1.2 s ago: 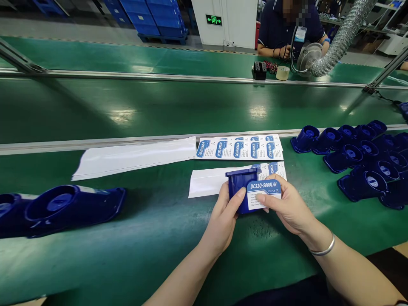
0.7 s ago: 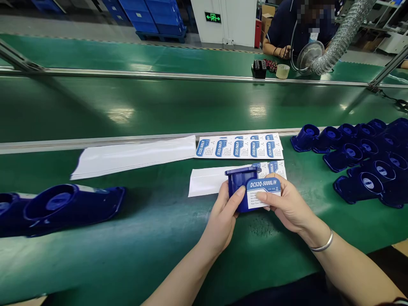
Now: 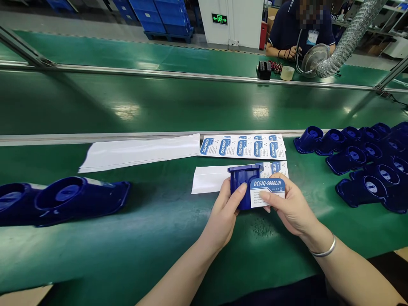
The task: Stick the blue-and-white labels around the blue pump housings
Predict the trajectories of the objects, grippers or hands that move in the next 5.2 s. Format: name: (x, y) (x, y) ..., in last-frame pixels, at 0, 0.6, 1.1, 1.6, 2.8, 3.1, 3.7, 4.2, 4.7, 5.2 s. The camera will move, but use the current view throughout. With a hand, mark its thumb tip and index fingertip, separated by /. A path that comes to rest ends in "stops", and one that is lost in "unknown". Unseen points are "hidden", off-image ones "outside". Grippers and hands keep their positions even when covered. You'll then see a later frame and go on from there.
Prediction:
blue pump housing: (245, 186) (245, 186) (246, 186) (247, 186) (247, 185) (244, 191) (249, 185) (247, 187) (248, 194) (247, 193)
blue-and-white label: (267, 191) (268, 191) (267, 191) (268, 191) (268, 191) (263, 196) (264, 188) (260, 191) (257, 202) (250, 200)
left hand: (246, 181)/(245, 170) (246, 181)/(246, 171) (247, 181)/(246, 170) (256, 190)/(248, 174) (258, 194)/(248, 175) (249, 183)/(243, 173) (251, 189)/(248, 171) (249, 188)/(243, 171) (247, 200)/(243, 179) (237, 192)/(243, 177)
right hand: (260, 195)/(269, 190) (261, 195)/(270, 190) (260, 196)/(271, 191) (261, 196)/(269, 190) (261, 192)/(269, 190) (257, 197)/(264, 195) (271, 184)/(268, 184) (272, 187)/(281, 197) (275, 185)/(286, 205) (268, 180)/(272, 184)

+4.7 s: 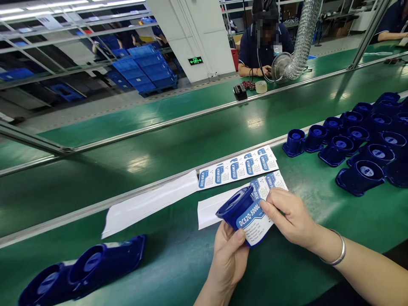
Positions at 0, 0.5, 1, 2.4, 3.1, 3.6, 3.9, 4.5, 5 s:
blue pump housing: (243, 218) (243, 216) (259, 221) (257, 219) (251, 219) (252, 219) (250, 219) (250, 223) (250, 218)
blue-and-white label: (253, 224) (247, 222) (258, 228) (254, 224) (252, 225) (252, 226) (249, 225) (247, 230) (246, 222)
left hand: (243, 225)/(240, 201) (230, 220)/(238, 201) (248, 210)/(273, 218) (246, 204)/(257, 199) (252, 213)/(252, 199) (251, 211)/(252, 200) (254, 211)/(252, 201) (246, 206)/(251, 202) (262, 217)/(255, 203)
right hand: (263, 203)/(279, 219) (258, 198)/(267, 199) (267, 202)/(251, 190) (261, 209)/(257, 184) (261, 210)/(250, 194) (259, 212)/(249, 194) (258, 211)/(249, 194) (256, 217)/(247, 198) (260, 211)/(248, 197)

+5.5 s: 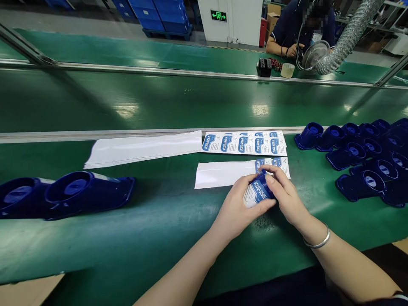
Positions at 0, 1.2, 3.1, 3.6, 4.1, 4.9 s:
blue pump housing: (259, 191) (196, 190) hidden hidden hidden outside
blue-and-white label: (256, 194) (221, 186) hidden hidden hidden outside
blue pump housing: (361, 185) (361, 185) (361, 185) (356, 176) (285, 166) (241, 179)
blue-and-white label: (261, 165) (261, 165) (303, 137) (295, 130) (280, 116) (277, 174)
left hand: (272, 200)/(261, 177) (237, 182)/(214, 155) unknown
right hand: (266, 178)/(261, 170) (282, 168)/(266, 164) (309, 142)/(314, 133) (343, 176)/(380, 152) (264, 177)/(314, 138) (275, 170)/(279, 158)

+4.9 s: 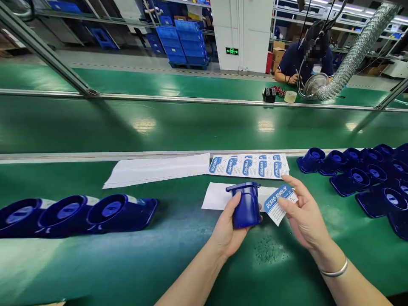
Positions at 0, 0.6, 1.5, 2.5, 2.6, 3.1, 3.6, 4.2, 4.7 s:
blue pump housing: (245, 205) (250, 200) (254, 203) stops
blue-and-white label: (280, 203) (279, 205) (275, 207) stops
left hand: (241, 191)/(251, 191) (249, 195)/(249, 182) (255, 202)/(249, 184) (256, 201)/(250, 185) (256, 201)/(250, 185) (256, 201)/(252, 187) (255, 201)/(251, 186) (263, 205)/(253, 187) (258, 200)/(250, 185)
right hand: (279, 200)/(282, 185) (271, 210)/(279, 201) (267, 209)/(275, 207) (266, 209)/(274, 207) (267, 209)/(274, 207) (266, 209)/(274, 207) (266, 209)/(273, 206) stops

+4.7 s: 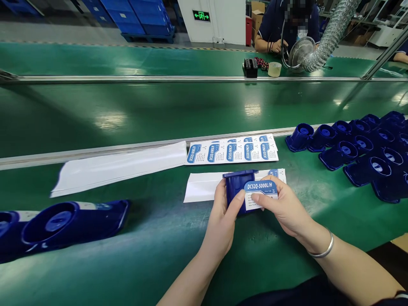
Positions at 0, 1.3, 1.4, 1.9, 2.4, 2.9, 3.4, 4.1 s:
blue pump housing: (241, 191) (238, 190) (239, 190) (241, 201) (241, 201) (238, 200) (259, 210) (261, 207)
blue-and-white label: (261, 194) (253, 199) (252, 200) (247, 209) (245, 209) (238, 208) (254, 216) (257, 212)
left hand: (243, 187)/(234, 172) (240, 193)/(237, 177) (239, 193)/(238, 178) (229, 201)/(236, 192) (226, 203)/(234, 192) (222, 193)/(238, 183) (247, 195)/(271, 207) (251, 198)/(260, 191)
right hand: (250, 196)/(258, 192) (266, 187)/(278, 204) (266, 187)/(279, 205) (264, 193)/(275, 212) (263, 194)/(270, 213) (249, 199)/(264, 190) (267, 186)/(256, 172) (263, 186)/(264, 165)

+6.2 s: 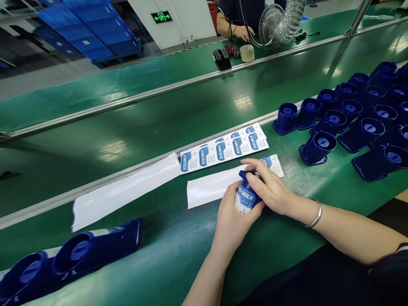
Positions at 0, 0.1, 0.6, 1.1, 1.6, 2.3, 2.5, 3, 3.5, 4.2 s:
blue pump housing: (249, 191) (247, 191) (248, 193) (242, 198) (245, 200) (247, 195) (249, 193) (244, 203) (248, 193) (247, 197)
blue-and-white label: (245, 199) (242, 197) (245, 200) (241, 206) (244, 209) (246, 202) (248, 199) (243, 209) (246, 198) (246, 204)
left hand: (263, 198)/(249, 183) (258, 194)/(250, 182) (262, 199)/(248, 184) (236, 188)/(239, 180) (243, 188)/(242, 184) (261, 200)/(248, 183) (264, 200)/(248, 179) (238, 187)/(244, 179) (260, 198)/(246, 174) (238, 189)/(243, 178)
right hand: (248, 175)/(241, 164) (248, 176)/(241, 164) (249, 176)/(241, 165) (248, 187)/(239, 167) (247, 187)/(242, 165) (248, 184)/(244, 166) (249, 180)/(247, 162) (252, 182)/(247, 159) (257, 173)/(252, 158) (257, 178)/(251, 158)

